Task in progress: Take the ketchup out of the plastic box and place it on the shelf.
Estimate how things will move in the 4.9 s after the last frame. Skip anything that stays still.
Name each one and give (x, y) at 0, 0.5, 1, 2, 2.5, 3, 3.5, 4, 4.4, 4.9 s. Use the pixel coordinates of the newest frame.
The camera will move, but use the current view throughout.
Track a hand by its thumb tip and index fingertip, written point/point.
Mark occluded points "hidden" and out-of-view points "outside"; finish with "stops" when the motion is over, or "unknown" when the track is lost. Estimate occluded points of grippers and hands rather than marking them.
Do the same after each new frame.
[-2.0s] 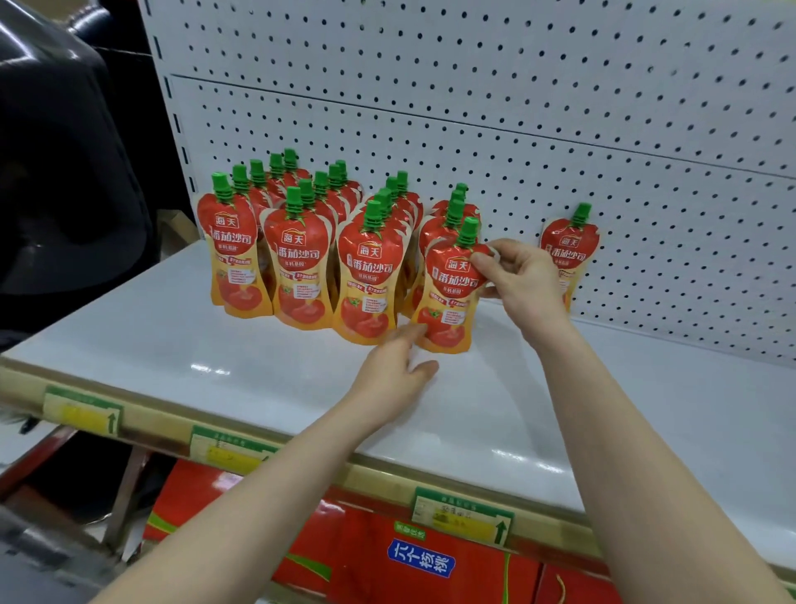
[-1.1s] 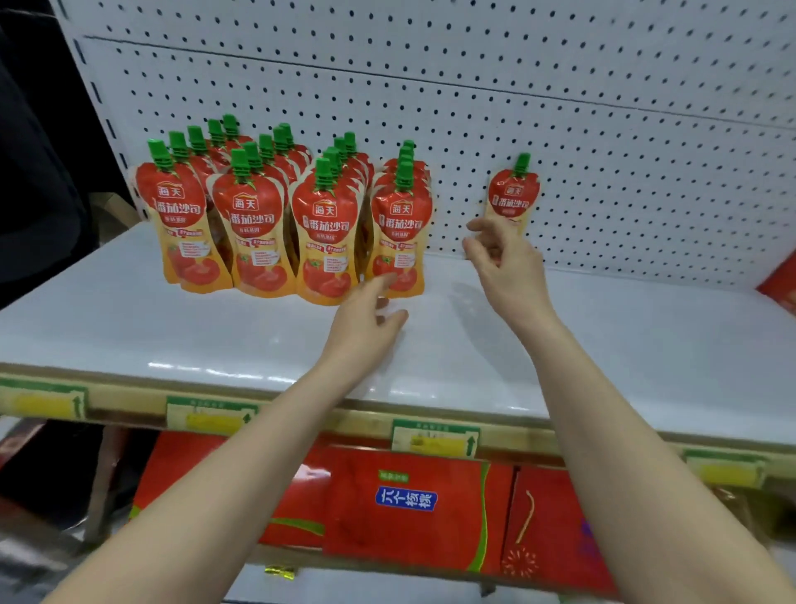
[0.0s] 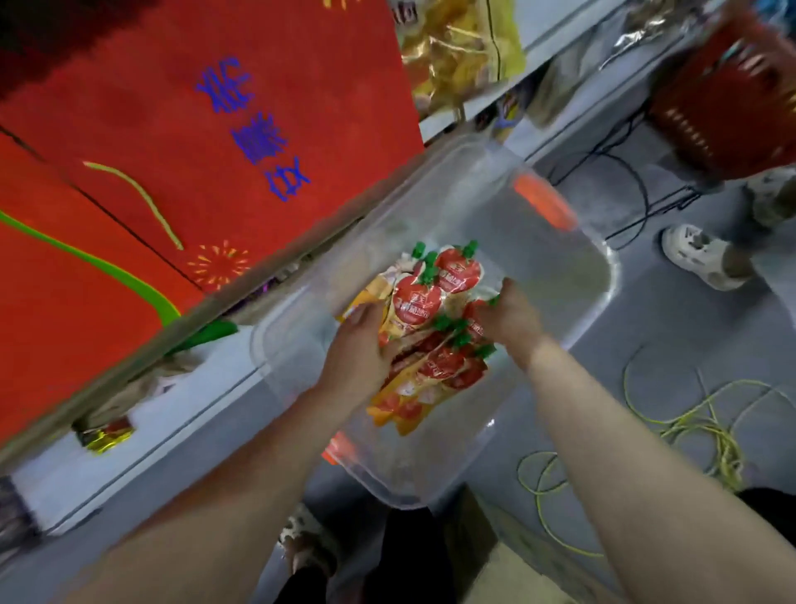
red ketchup pouch with green cap: (455, 276) (455, 267) (464, 309) (422, 320) hidden hidden hidden hidden hidden hidden
red ketchup pouch with green cap: (410, 309) (410, 309) (405, 313) (319, 358) hidden hidden hidden hidden hidden hidden
left hand: (396, 340)/(381, 298) (369, 317)/(370, 269) (374, 324)/(365, 281) (332, 354)/(325, 338) unknown
right hand: (478, 304)/(494, 291) (458, 256)/(470, 255) (451, 282)/(461, 272) (405, 301)/(412, 289) unknown

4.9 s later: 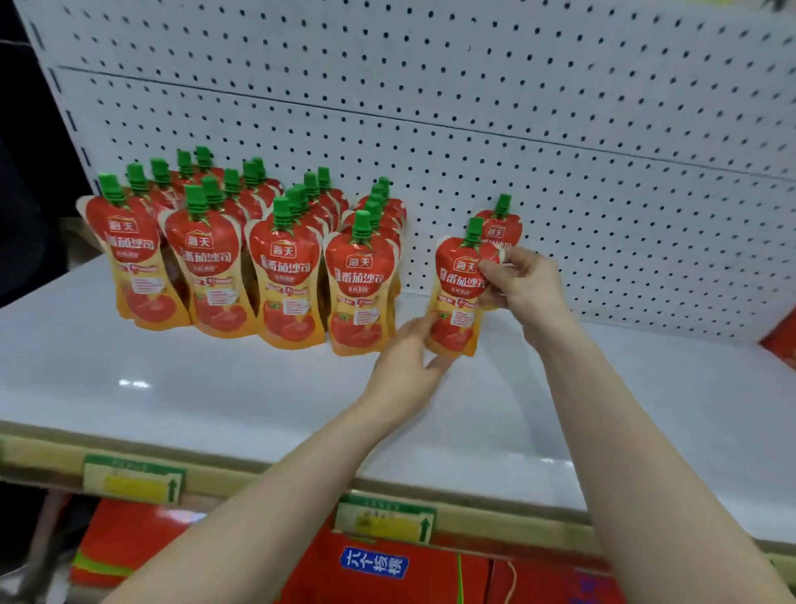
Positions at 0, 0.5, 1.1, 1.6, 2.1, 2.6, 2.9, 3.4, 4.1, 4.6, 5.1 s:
red ketchup pouch with green cap: (460, 293) (433, 254) (430, 244) stops
red ketchup pouch with green cap: hidden hidden hidden hidden outside outside outside outside outside (510, 581) (454, 302)
red ketchup pouch with green cap: hidden hidden hidden hidden hidden outside outside outside outside (361, 481) (359, 334)
left hand: (454, 349)/(446, 311) (440, 315)/(421, 275) (453, 306)/(444, 285) (486, 547)/(507, 526) outside outside outside outside outside (360, 457)/(371, 441) (357, 311)/(359, 297)
right hand: (482, 265)/(482, 269) (460, 233)/(458, 222) (481, 243)/(480, 229) outside/(635, 583) outside outside outside outside outside (554, 473)/(563, 498) (470, 259)/(474, 271)

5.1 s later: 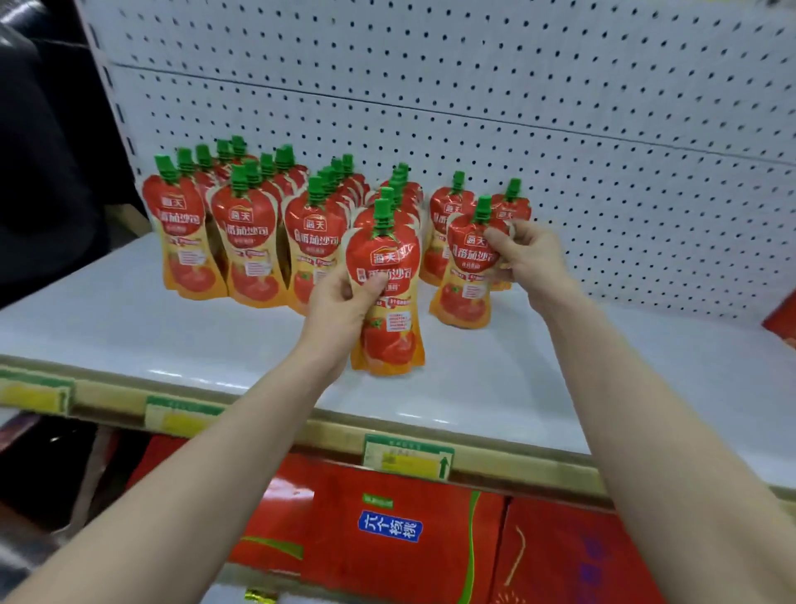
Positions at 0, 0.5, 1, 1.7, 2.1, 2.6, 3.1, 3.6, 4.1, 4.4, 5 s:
red ketchup pouch with green cap: (470, 268) (453, 239) (453, 233) (453, 233) (453, 233) (453, 233) hidden hidden hidden hidden hidden
red ketchup pouch with green cap: (386, 295) (395, 286) (409, 297) (481, 271) (457, 245) (449, 238) stops
left hand: (384, 273)/(386, 261) (393, 273)/(395, 260) (406, 281)/(409, 267) (462, 329)/(460, 298) (464, 323)/(448, 285) (461, 321)/(445, 284) (535, 455)/(557, 435) outside outside outside outside
right hand: (485, 232)/(488, 242) (465, 217)/(467, 209) (489, 200)/(487, 201) (504, 241)/(496, 237) (478, 221)/(469, 216) (486, 230)/(475, 223) (687, 525)/(667, 500) outside outside outside outside

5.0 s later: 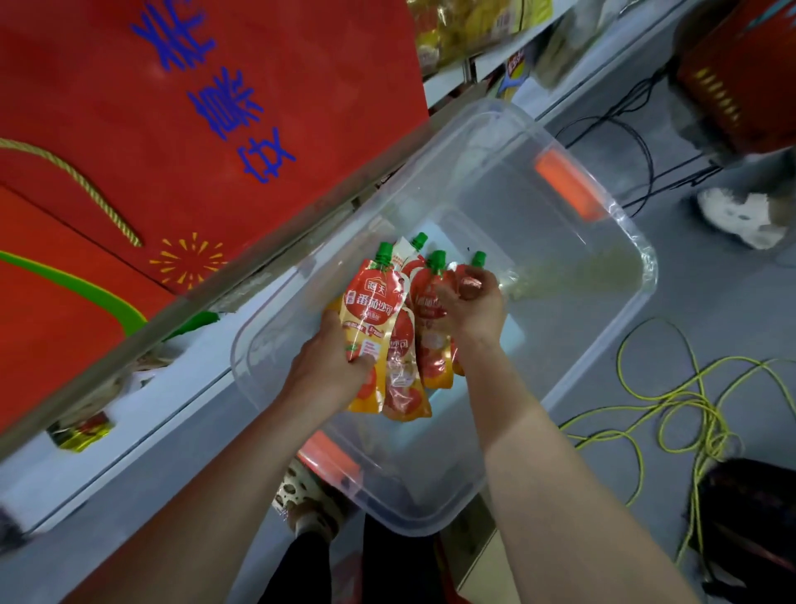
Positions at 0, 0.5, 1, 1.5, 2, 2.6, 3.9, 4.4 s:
red ketchup pouch with green cap: (433, 321) (450, 305) hidden hidden hidden hidden hidden hidden
red ketchup pouch with green cap: (371, 326) (353, 333) hidden hidden hidden hidden hidden hidden
left hand: (371, 353)/(347, 318) (356, 331)/(348, 312) unknown
right hand: (434, 286)/(457, 274) (437, 310)/(448, 294) unknown

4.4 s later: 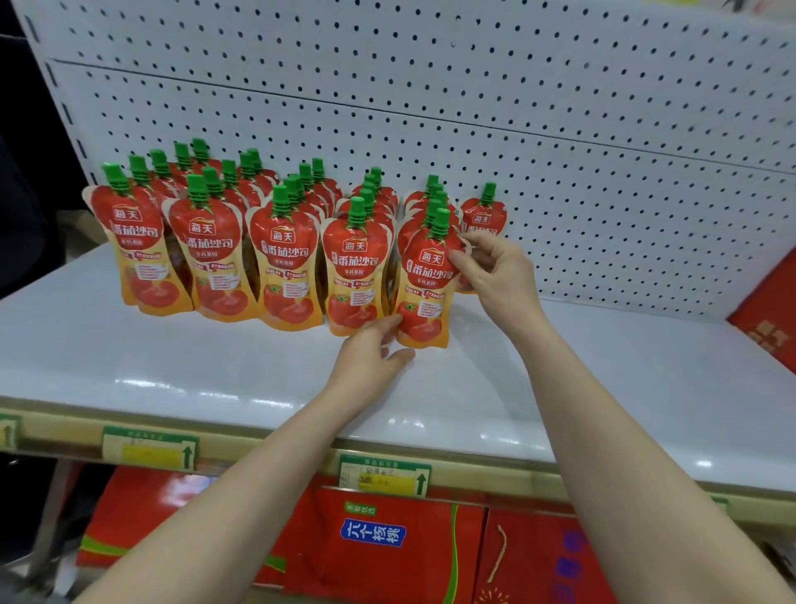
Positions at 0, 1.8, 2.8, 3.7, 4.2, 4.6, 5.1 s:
red ketchup pouch with green cap: (427, 284) hidden hidden (447, 255) stops
red ketchup pouch with green cap: hidden outside outside (546, 334) (488, 257) (485, 252) (507, 241)
red ketchup pouch with green cap: hidden outside outside (393, 329) (405, 307) (425, 314) (466, 327)
left hand: (413, 346)/(401, 309) outside outside (369, 312)/(368, 329) (392, 282)/(386, 299) (415, 291)/(412, 302) (459, 303)/(459, 313)
right hand: (453, 251)/(451, 243) outside outside (558, 305)/(564, 300) (495, 244)/(496, 242) (490, 239)/(493, 237) (495, 304)/(488, 291)

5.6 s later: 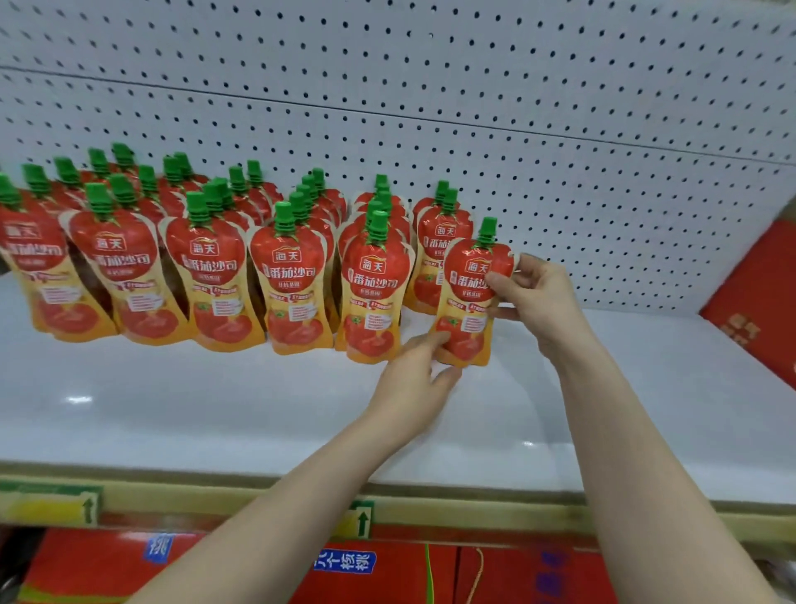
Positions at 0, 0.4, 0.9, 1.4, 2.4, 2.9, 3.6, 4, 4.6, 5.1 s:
red ketchup pouch with green cap: (470, 299) (438, 277) stops
red ketchup pouch with green cap: outside outside outside outside outside outside outside outside outside (541, 401)
red ketchup pouch with green cap: outside outside outside outside outside outside outside outside outside (379, 380)
left hand: (457, 365)/(450, 328) (456, 347)/(440, 305) (462, 352)/(457, 313) outside outside outside outside outside outside (359, 434)/(351, 379)
right hand: (488, 275)/(488, 270) (461, 252)/(461, 254) (494, 277)/(495, 266) outside outside outside outside outside outside (534, 434)/(550, 391)

